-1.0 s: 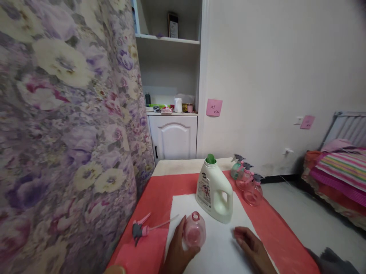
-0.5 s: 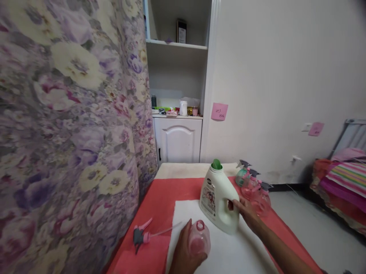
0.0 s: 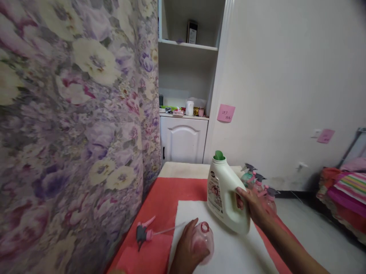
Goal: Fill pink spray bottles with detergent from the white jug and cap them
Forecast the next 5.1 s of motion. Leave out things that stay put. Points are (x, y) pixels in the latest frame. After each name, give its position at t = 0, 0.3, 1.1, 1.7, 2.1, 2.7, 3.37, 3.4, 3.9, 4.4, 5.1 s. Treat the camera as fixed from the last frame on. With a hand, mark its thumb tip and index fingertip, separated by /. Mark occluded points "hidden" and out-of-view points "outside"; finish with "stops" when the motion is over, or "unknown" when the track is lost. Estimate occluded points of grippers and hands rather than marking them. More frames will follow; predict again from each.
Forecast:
white detergent jug: (227, 196) (250, 216) (264, 239) (271, 238) (268, 237) (268, 234) (269, 232) stops
left hand: (202, 252)/(197, 221) (203, 250)/(200, 222) (204, 237)/(203, 216) (208, 234)/(210, 220) (209, 233)/(211, 225) stops
right hand: (237, 189)/(243, 207) (253, 205)/(270, 222) (269, 244)/(271, 242) (268, 241)/(274, 236) (265, 239)/(270, 232) (263, 235)/(269, 229) (260, 231)/(264, 225) (260, 232)/(265, 225) (259, 231)/(265, 224) stops

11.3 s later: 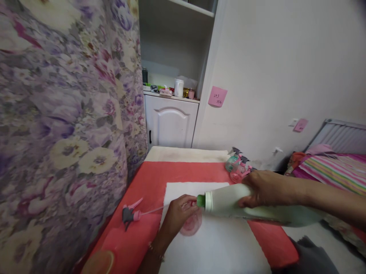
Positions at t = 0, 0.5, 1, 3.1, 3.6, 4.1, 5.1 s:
white detergent jug: hidden (256, 204) (255, 204) hidden (256, 205) (258, 212) (207, 180)
left hand: (197, 207)/(200, 203) (198, 208)/(200, 203) (198, 208)/(200, 203) (198, 208)/(201, 203) (198, 208)/(200, 203) (197, 207)/(200, 202) (192, 215)/(192, 199)

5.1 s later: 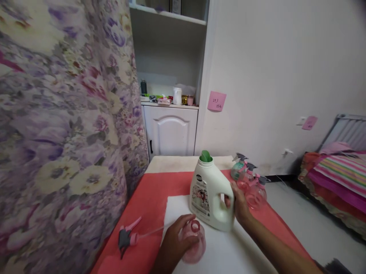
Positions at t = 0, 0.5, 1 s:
left hand: (196, 239)/(195, 217) (189, 262)/(182, 220) outside/(179, 240)
right hand: (234, 183)/(229, 204) (236, 193)/(231, 196) outside

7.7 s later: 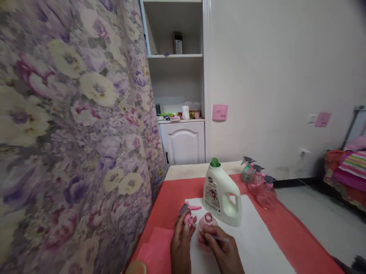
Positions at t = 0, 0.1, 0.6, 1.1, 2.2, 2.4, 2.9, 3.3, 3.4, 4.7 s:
gray and pink spray head with tube: (186, 213) (186, 212) (183, 211) (180, 214) (201, 193) (208, 197) (208, 206) (206, 206) (206, 207) (208, 208)
right hand: (206, 234)/(201, 235) (205, 235)/(201, 236) (205, 235)/(201, 234) (208, 238)/(204, 233) (225, 258)/(227, 258) (226, 257)/(227, 257) (227, 259)/(228, 257) (218, 245)/(218, 222) (213, 243)/(216, 218) (213, 218)/(208, 208)

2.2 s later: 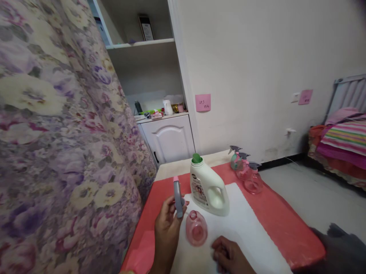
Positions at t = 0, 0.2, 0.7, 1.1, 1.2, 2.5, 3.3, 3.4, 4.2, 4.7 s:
gray and pink spray head with tube: (178, 198) (188, 199) (191, 207) (190, 207) (190, 207) (191, 209) (193, 209) (194, 209) (194, 209) (189, 207)
left hand: (184, 207)/(178, 198) (193, 208)/(189, 201) (196, 213)/(192, 207) (194, 215)/(192, 207) (193, 216)/(192, 207) (193, 218)/(195, 210) (193, 224)/(191, 210) (193, 224)/(192, 210) (194, 220)/(194, 213) (195, 217)/(193, 212)
right hand: (211, 254)/(215, 252) (212, 253)/(214, 251) (213, 254)/(215, 251) (206, 242)/(205, 218) (201, 240)/(203, 214) (195, 219)/(191, 209) (193, 220)/(196, 214) (193, 220)/(197, 214) (202, 233)/(203, 216) (197, 240)/(202, 217)

